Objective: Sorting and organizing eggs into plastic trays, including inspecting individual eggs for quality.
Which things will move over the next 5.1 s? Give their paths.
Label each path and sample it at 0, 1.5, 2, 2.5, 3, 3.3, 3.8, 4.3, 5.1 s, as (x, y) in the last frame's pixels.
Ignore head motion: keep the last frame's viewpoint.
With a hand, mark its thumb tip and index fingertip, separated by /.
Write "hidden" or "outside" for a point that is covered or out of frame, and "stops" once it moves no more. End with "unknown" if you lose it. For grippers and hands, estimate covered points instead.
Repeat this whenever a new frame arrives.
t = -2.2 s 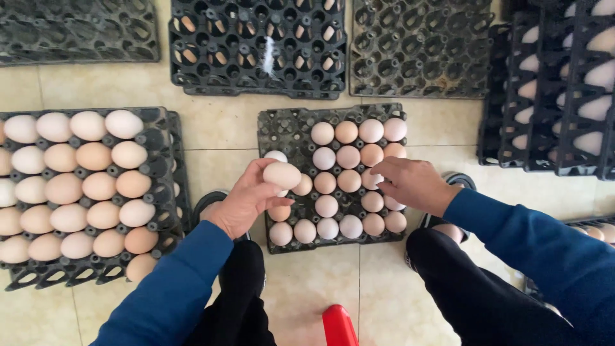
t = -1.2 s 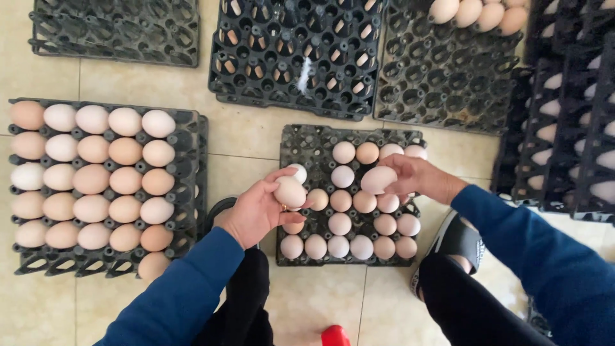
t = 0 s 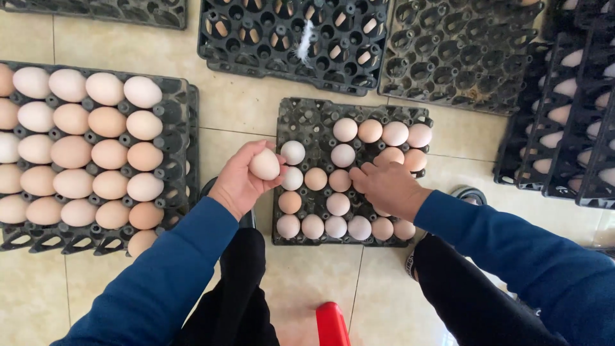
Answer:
cream egg: (264, 164) (204, 152) (174, 108) outside hidden hidden hidden hidden hidden
left hand: (263, 143)/(273, 145) (197, 140)/(204, 132) (144, 94)/(170, 75) (217, 94)/(242, 95) (250, 152)/(255, 144) (276, 180)/(280, 169) (272, 191)/(277, 190) (295, 214)/(283, 206) (326, 211)/(326, 212)
right hand: (370, 192)/(359, 177) outside outside (301, 15)/outside outside (488, 111)/(486, 75) (455, 196)/(452, 183) (426, 201)/(421, 188) (440, 176)/(438, 171)

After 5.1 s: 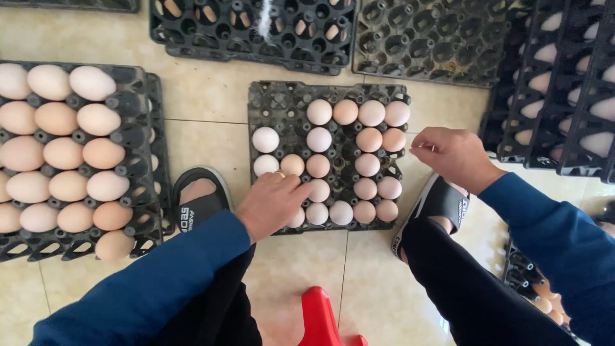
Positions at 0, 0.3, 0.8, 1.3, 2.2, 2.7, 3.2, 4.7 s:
pale pinkish egg: (319, 190) (321, 191) (324, 192) (327, 194) (310, 178) hidden hidden (288, 192)
light brown egg: (369, 139) (369, 139) (369, 139) (366, 142) (390, 148) (457, 114) (418, 173) (382, 226)
left hand: (302, 192)/(302, 193) (311, 189)/(319, 192) (299, 197)/(320, 191) (323, 208)/(321, 188) (311, 184)/(316, 164) (301, 211)/(311, 211) (295, 193)/(306, 196) (249, 199)/(257, 187)
right hand: (417, 149)/(415, 144) (424, 159)/(420, 153) (424, 170)/(421, 164) (383, 148)/(372, 137) (401, 158)/(385, 138) (455, 87)/(453, 99) (390, 159)/(380, 143) (350, 230)/(338, 208)

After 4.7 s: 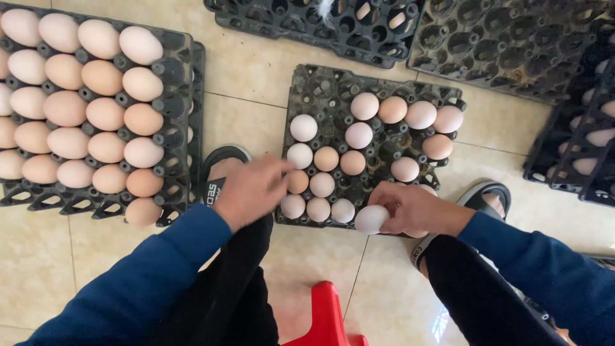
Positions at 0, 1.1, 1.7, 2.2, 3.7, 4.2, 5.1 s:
light brown egg: (416, 229) (391, 113) (383, 97) outside outside outside outside
white egg: (371, 219) (359, 71) (349, 55) outside outside stops
pale beige egg: (293, 207) (295, 157) (273, 92) (250, 123) (226, 66) (257, 93) (301, 93)
off-white egg: (421, 114) (421, 114) (421, 114) (421, 114) (421, 114) (421, 114) (443, 92)
left hand: (284, 180)/(293, 168) (301, 167)/(291, 148) (252, 89)/(270, 67) (246, 110)/(249, 108) (187, 41)/(221, 30) (252, 87)/(253, 68) (308, 90)/(305, 72)
right hand: (382, 226)/(372, 202) (368, 91)/(352, 47) (375, 74)/(353, 27) outside outside (413, 49)/(415, 29) (453, 99)/(440, 73)

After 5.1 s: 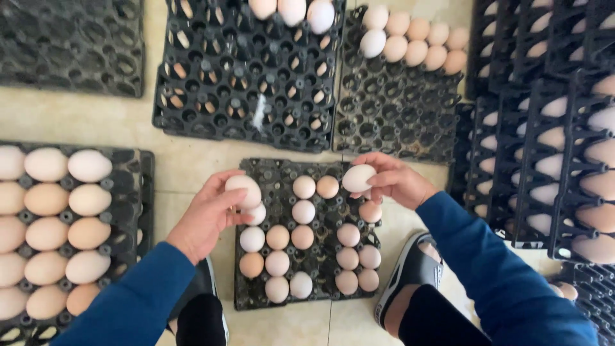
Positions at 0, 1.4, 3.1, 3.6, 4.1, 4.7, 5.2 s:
pale beige egg: (242, 191) (220, 227) hidden hidden hidden (241, 263) (254, 249)
off-white egg: (358, 178) hidden hidden hidden hidden (228, 1) (228, 1)
pale pink egg: (373, 190) (373, 190) (373, 190) (373, 190) (373, 190) (371, 198) (382, 203)
left hand: (247, 191)/(244, 174) (210, 228)/(217, 204) unknown
right hand: (367, 182)/(354, 162) (448, 246)/(438, 222) (354, 260)/(348, 257) (383, 269)/(380, 263) (374, 268)/(368, 259) (367, 203)/(372, 184) (408, 194)/(378, 183)

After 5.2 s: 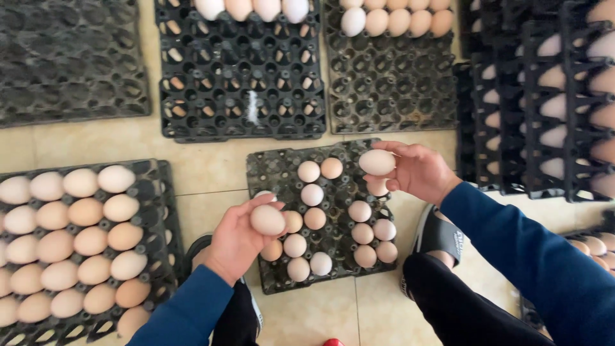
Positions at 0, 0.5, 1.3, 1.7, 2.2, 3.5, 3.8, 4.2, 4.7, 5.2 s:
pale beige egg: (267, 220) (268, 210) (210, 156) (188, 151) (11, 288) hidden hidden outside stops
pale pink egg: (377, 161) (357, 171) (274, 100) (226, 109) (209, 136) (210, 24) (211, 41) (88, 251) outside (66, 333)
left hand: (247, 204)/(271, 197) (258, 211)/(268, 188) (176, 144)/(205, 130) (169, 149)/(180, 122) (18, 290)/outside unknown
right hand: (401, 149)/(373, 145) (374, 147)/(346, 155) (315, 58)/(276, 79) (269, 70)/(235, 85) (250, 120)/(229, 107) (265, 3)/outside (254, 41)/(234, 20) (164, 225)/(142, 198) (141, 307)/(148, 282) (156, 317)/(126, 286)

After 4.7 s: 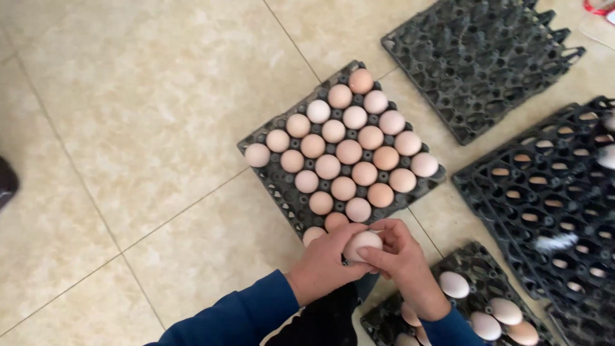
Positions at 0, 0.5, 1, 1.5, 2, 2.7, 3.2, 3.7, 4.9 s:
pale pink egg: (363, 247) (390, 253) (514, 218) (574, 199) hidden hidden outside stops
peach brown egg: (523, 333) (523, 333) (523, 333) (523, 333) (523, 333) (523, 333) (523, 333) (523, 333) (530, 318)
white egg: (454, 284) (454, 284) (454, 284) (454, 284) (454, 284) (454, 284) (454, 284) (454, 284) (465, 277)
left hand: (375, 262)/(371, 231) (390, 263)/(391, 218) (397, 227)/(390, 222) (371, 234)/(374, 228) (384, 242)/(384, 230) (360, 251)/(369, 253) outside/(493, 321) outside/(504, 335) (455, 281)/(487, 271)
right hand: (363, 244)/(370, 231) (400, 280)/(396, 234) (519, 233)/(523, 201) (594, 203)/(593, 180) unknown

